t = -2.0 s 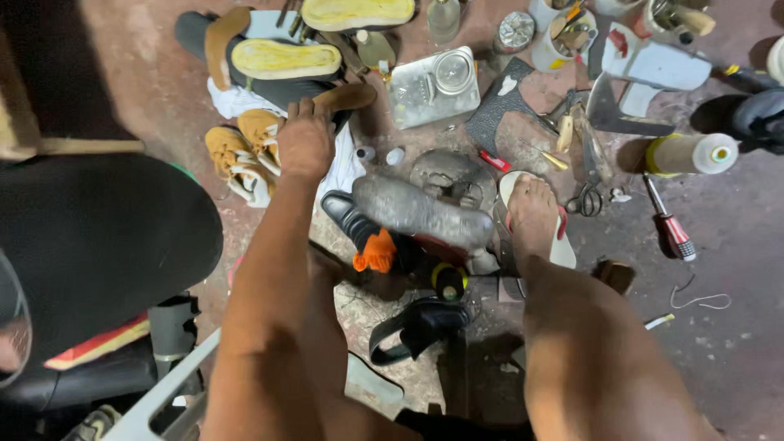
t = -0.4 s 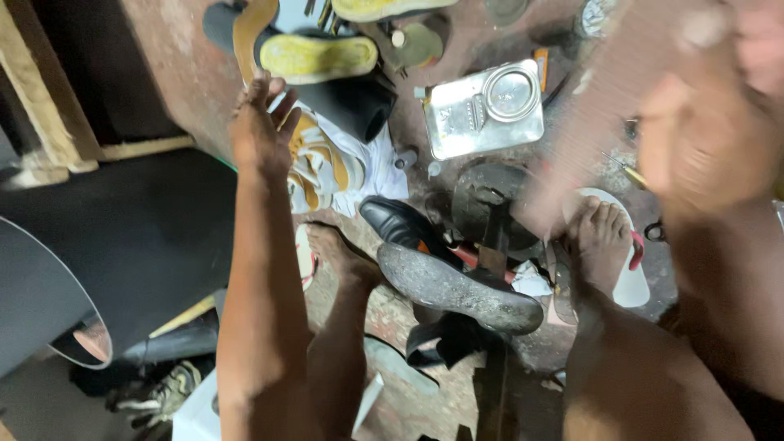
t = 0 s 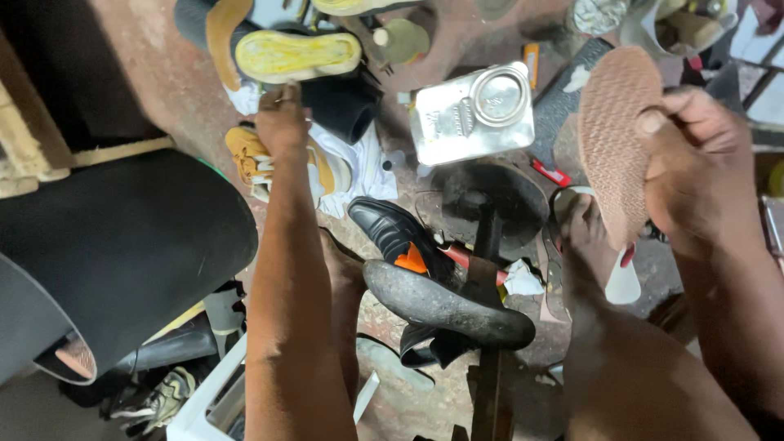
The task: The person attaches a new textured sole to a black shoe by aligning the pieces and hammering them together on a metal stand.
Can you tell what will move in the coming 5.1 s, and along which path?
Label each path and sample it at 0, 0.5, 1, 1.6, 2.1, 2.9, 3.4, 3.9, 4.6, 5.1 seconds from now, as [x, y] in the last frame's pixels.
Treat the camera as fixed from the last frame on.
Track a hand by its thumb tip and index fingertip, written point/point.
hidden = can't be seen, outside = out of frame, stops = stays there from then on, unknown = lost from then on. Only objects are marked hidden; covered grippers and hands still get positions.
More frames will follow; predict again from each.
pinkish-brown textured rubber sole: [619, 145] [621, 149] [623, 185] [688, 217] outside outside outside outside outside outside
black shoe with cream-yellow bottom: [298, 56] [298, 56] [282, 59] [195, 132] outside outside outside outside outside outside
left hand: [293, 82]/[288, 89] [250, 89]/[234, 99] [254, 72]/[259, 81] [187, 128]/[179, 98] outside/[218, 411] outside outside outside outside outside
right hand: [650, 120]/[644, 113] [653, 136]/[651, 126] [642, 173]/[643, 174] [723, 202]/[720, 206] outside outside outside outside outside outside

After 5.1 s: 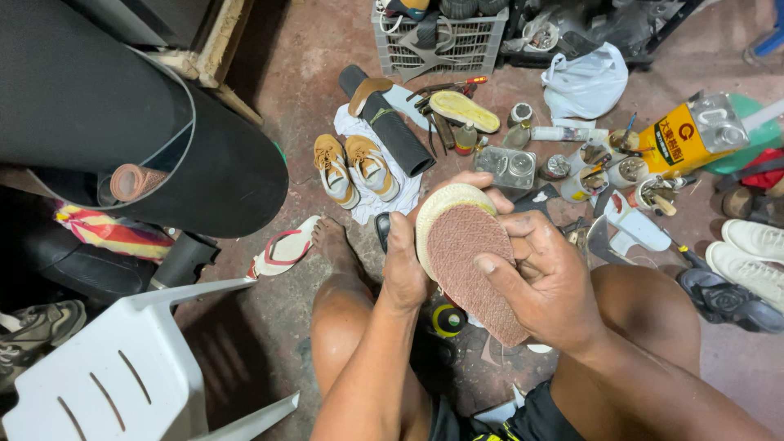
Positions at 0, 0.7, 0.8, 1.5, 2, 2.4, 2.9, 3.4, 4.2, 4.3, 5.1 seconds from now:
pinkish-brown textured rubber sole: [477, 271] [464, 274] [463, 273] [473, 277] [471, 278] [438, 272] [446, 274] [451, 273] [442, 253] [441, 251] [453, 251]
black shoe with cream-yellow bottom: [463, 241] [456, 245] [456, 247] [462, 255] [461, 256] [429, 254] [438, 256] [443, 258] [431, 249] [431, 248] [442, 245]
left hand: [386, 218]/[486, 178] [411, 231]/[462, 184] [411, 234]/[462, 191] [418, 244]/[454, 203] [411, 235]/[448, 204] [355, 217]/[407, 192] [367, 219]/[418, 196] [371, 218]/[422, 198] [374, 186]/[419, 168] [374, 186]/[419, 168] [384, 191]/[436, 176]
right hand: [486, 263]/[493, 235] [482, 252]/[489, 251] [482, 247]/[489, 253] [477, 242]/[492, 253] [469, 237]/[482, 245] [457, 262]/[466, 258] [456, 254]/[462, 255] [459, 249]/[469, 256] [451, 269]/[462, 240] [447, 270]/[463, 239] [431, 267]/[470, 238]

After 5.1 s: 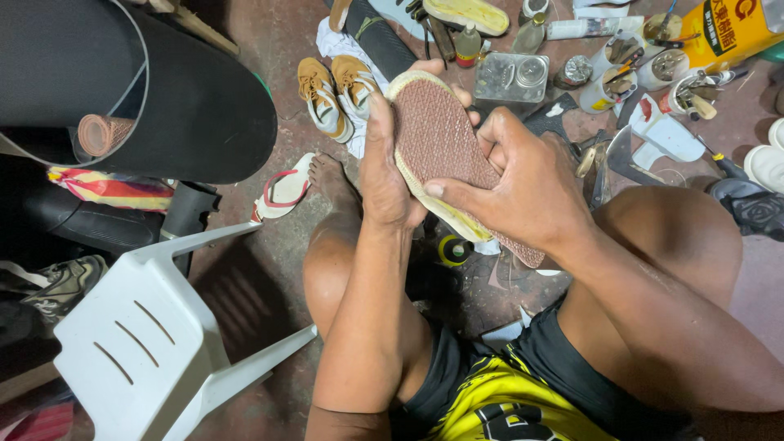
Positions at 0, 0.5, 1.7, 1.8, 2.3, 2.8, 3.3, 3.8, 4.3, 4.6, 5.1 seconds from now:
pinkish-brown textured rubber sole: [458, 169] [462, 170] [429, 188] [426, 188] [423, 193] [403, 188] [397, 196] [404, 185] [392, 171] [391, 169] [360, 160]
black shoe with cream-yellow bottom: [445, 163] [450, 167] [432, 172] [429, 174] [426, 179] [407, 173] [402, 180] [409, 171] [395, 164] [394, 164] [362, 153]
left hand: [366, 99]/[434, 72] [376, 98]/[437, 77] [344, 151]/[392, 105] [338, 155]/[384, 113] [333, 155]/[377, 113] [305, 157]/[345, 114] [294, 158]/[333, 119] [300, 153]/[344, 107] [290, 145]/[335, 97] [284, 146]/[328, 101] [237, 151]/[259, 101]
right hand: [433, 190]/[479, 152] [434, 189]/[484, 153] [453, 183]/[473, 174] [451, 184]/[470, 173] [451, 193]/[476, 182] [451, 203]/[471, 194] [456, 219]/[469, 210] [457, 195]/[479, 195] [458, 192]/[473, 180] [459, 199]/[479, 181] [486, 208]/[493, 152]

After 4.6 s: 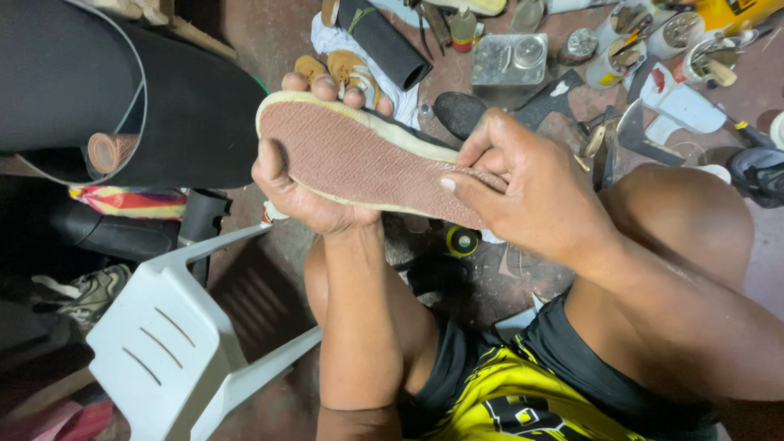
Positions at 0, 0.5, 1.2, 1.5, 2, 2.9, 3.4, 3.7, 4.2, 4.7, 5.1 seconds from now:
pinkish-brown textured rubber sole: [374, 162] [340, 155] [438, 175] [489, 251] [515, 310] [532, 335] [528, 340] [530, 341] [529, 346] [529, 346] [521, 343]
black shoe with cream-yellow bottom: [374, 157] [340, 149] [442, 179] [494, 248] [513, 308] [524, 320] [521, 331] [523, 333] [524, 339] [525, 339] [519, 338]
left hand: [260, 149]/[299, 97] [212, 158]/[227, 105] [207, 172]/[323, 107] [425, 150]/[501, 163] [445, 253]/[497, 230] [487, 296]/[486, 271] [503, 297]/[501, 268] [506, 301]/[506, 271] [508, 297]/[509, 278] [508, 301]/[505, 284] [493, 297]/[491, 282]
right hand: [449, 186]/[469, 166] [475, 195]/[481, 134] [546, 190]/[502, 90] [569, 267]/[501, 190] [526, 283]/[484, 236] [557, 285]/[565, 272] [546, 287]/[546, 279] [542, 291]/[543, 286] [533, 295]/[540, 279] [537, 297]/[543, 294] [537, 302]/[538, 293]

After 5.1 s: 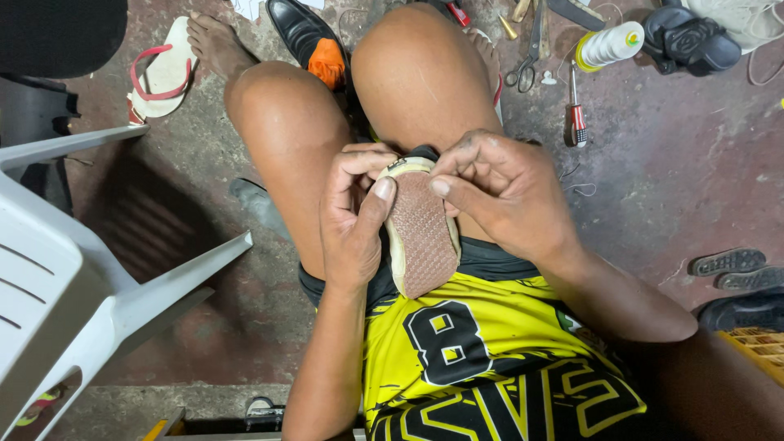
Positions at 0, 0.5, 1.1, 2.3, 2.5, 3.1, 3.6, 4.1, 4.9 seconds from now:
pinkish-brown textured rubber sole: [423, 232] [427, 237] [421, 234] [411, 234] [412, 228] [395, 191] [416, 176] [389, 157] [385, 142]
black shoe with cream-yellow bottom: [420, 225] [425, 231] [420, 230] [410, 232] [408, 226] [391, 195] [410, 178] [386, 159] [377, 148]
left hand: [391, 184]/[389, 167] [395, 184]/[393, 173] [377, 175]/[384, 165] [360, 164]/[372, 155] [360, 161]/[372, 153] [300, 103]/[326, 87] [381, 124]/[364, 76] [361, 124]/[334, 75] [398, 185]/[323, 82]
right hand: [439, 186]/[440, 176] [438, 187]/[444, 173] [441, 187]/[447, 179] [435, 197]/[441, 175] [429, 205]/[440, 185] [417, 182]/[408, 134] [432, 127]/[411, 123] [422, 168]/[420, 137] [412, 163]/[403, 110]

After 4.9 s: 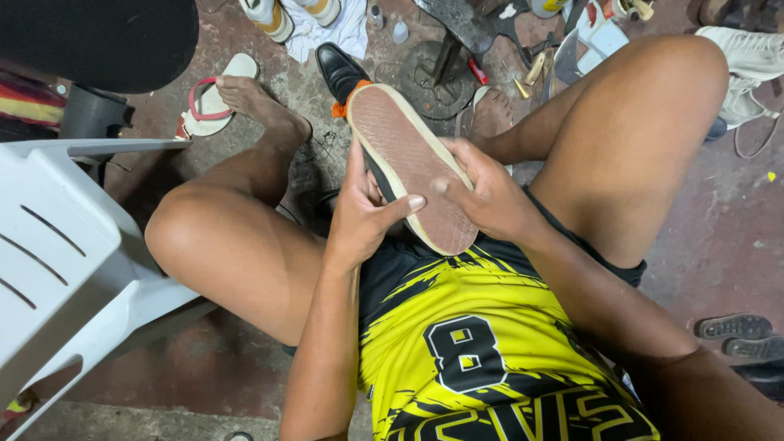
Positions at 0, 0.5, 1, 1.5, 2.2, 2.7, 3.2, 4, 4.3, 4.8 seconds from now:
pinkish-brown textured rubber sole: [412, 170] [353, 169] [345, 166] [344, 150] [336, 177] [372, 190] [436, 182] [405, 170] [395, 165] [395, 172]
black shoe with cream-yellow bottom: [407, 173] [351, 175] [342, 175] [340, 165] [334, 183] [362, 181] [436, 180] [402, 168] [392, 164] [392, 172]
left hand: [422, 204]/[366, 120] [371, 203]/[331, 143] [364, 189]/[319, 148] [373, 182]/[318, 140] [239, 205]/[284, 143] [254, 190]/[264, 140] [373, 232]/[390, 157] [376, 215]/[381, 158] [362, 201]/[369, 153] [361, 201]/[376, 153]
right hand: [433, 190]/[429, 148] [404, 204]/[391, 152] [395, 208]/[387, 144] [401, 191]/[388, 175] [415, 214]/[383, 164] [447, 137]/[431, 116] [499, 64]/[475, 52] [443, 121]/[421, 78] [445, 114]/[420, 68] [419, 149]/[405, 78]

